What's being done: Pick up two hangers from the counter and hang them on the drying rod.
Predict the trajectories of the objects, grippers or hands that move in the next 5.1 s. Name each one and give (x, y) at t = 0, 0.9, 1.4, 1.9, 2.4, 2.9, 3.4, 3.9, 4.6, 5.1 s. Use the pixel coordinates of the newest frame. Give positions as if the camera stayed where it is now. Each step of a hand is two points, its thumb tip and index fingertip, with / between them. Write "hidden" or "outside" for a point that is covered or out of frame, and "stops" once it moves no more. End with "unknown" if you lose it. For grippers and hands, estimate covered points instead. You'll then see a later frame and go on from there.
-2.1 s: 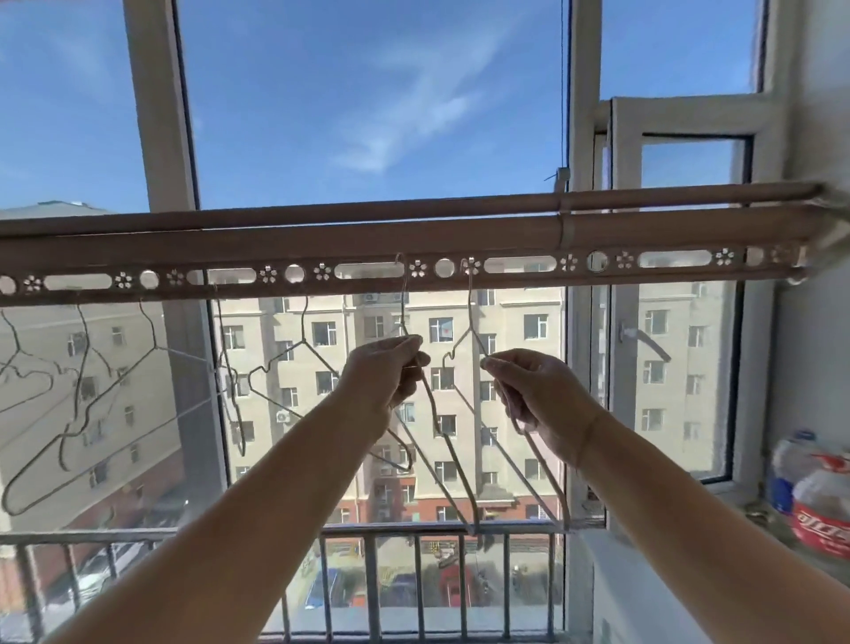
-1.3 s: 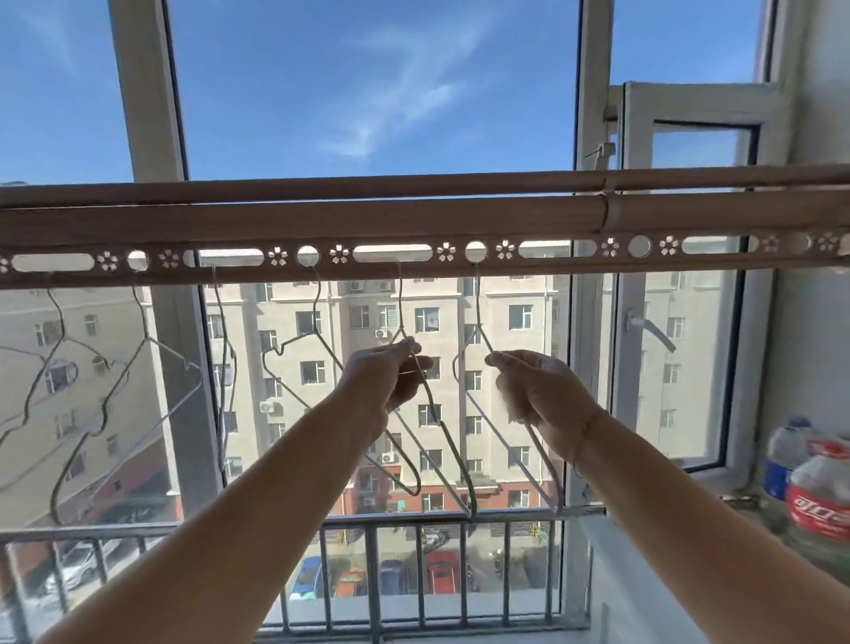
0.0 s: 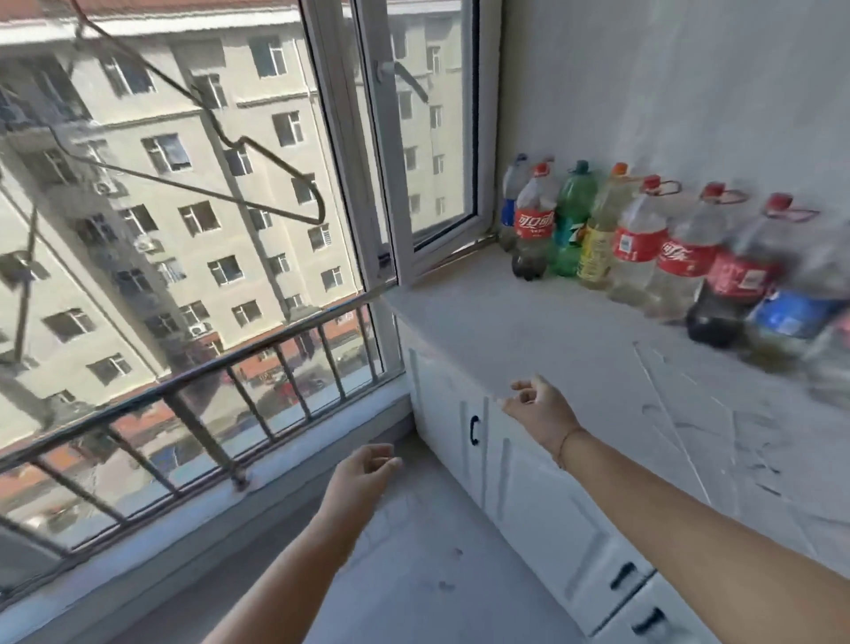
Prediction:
pale pink wire hanger: hidden (684, 429) (684, 429) (687, 429) (674, 409) (573, 367) (416, 264) (319, 124) (303, 131) (297, 128)
light blue wire hanger: hidden (732, 486) (732, 486) (730, 486) (739, 460) (666, 357) (490, 221) (387, 49) (375, 91) (370, 90)
left hand: (398, 461)/(396, 451) (697, 424)/(694, 428) (736, 425)/(727, 426) (744, 424)/(728, 423) (701, 373)/(711, 379) (581, 319)/(592, 315) (413, 188)/(428, 183) outside outside (255, 5)/(266, 5)
right hand: (502, 398)/(510, 390) (800, 474)/(809, 474) (785, 482)/(786, 483) (790, 487)/(789, 490) (773, 450)/(771, 458) (664, 344)/(659, 349) (491, 192)/(483, 199) outside (373, 27)/(368, 42) (367, 38)/(366, 44)

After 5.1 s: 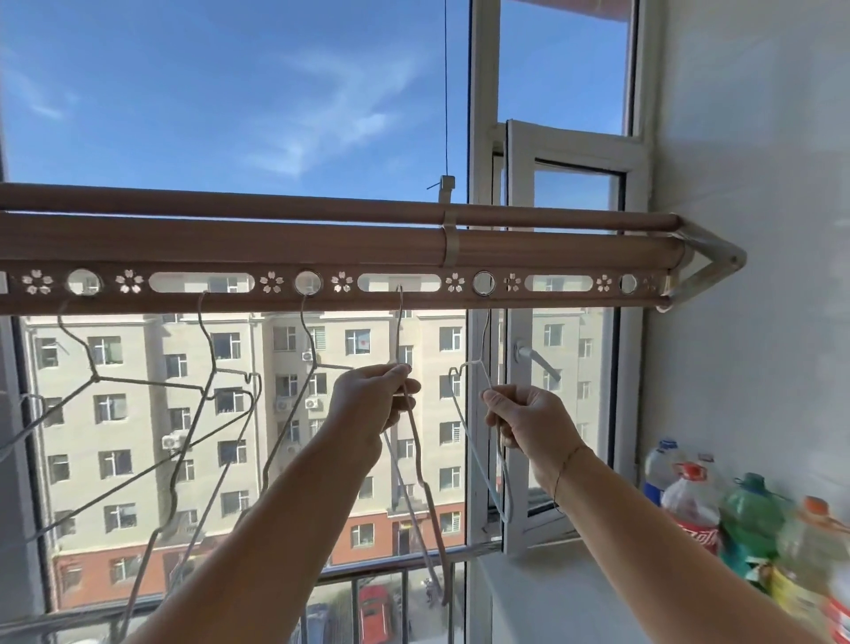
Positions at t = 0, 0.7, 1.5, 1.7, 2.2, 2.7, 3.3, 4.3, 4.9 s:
pale pink wire hanger: (413, 445) (392, 428) stops
pale blue wire hanger with dark hook: hidden hidden hidden hidden hidden hidden outside (639, 428) (605, 410)
light blue wire hanger: hidden hidden hidden hidden hidden hidden hidden (704, 455) (663, 430)
left hand: (407, 368)/(415, 368) (372, 488)/(387, 497) outside outside unknown
right hand: (486, 392)/(484, 398) (531, 444)/(531, 456) outside unknown

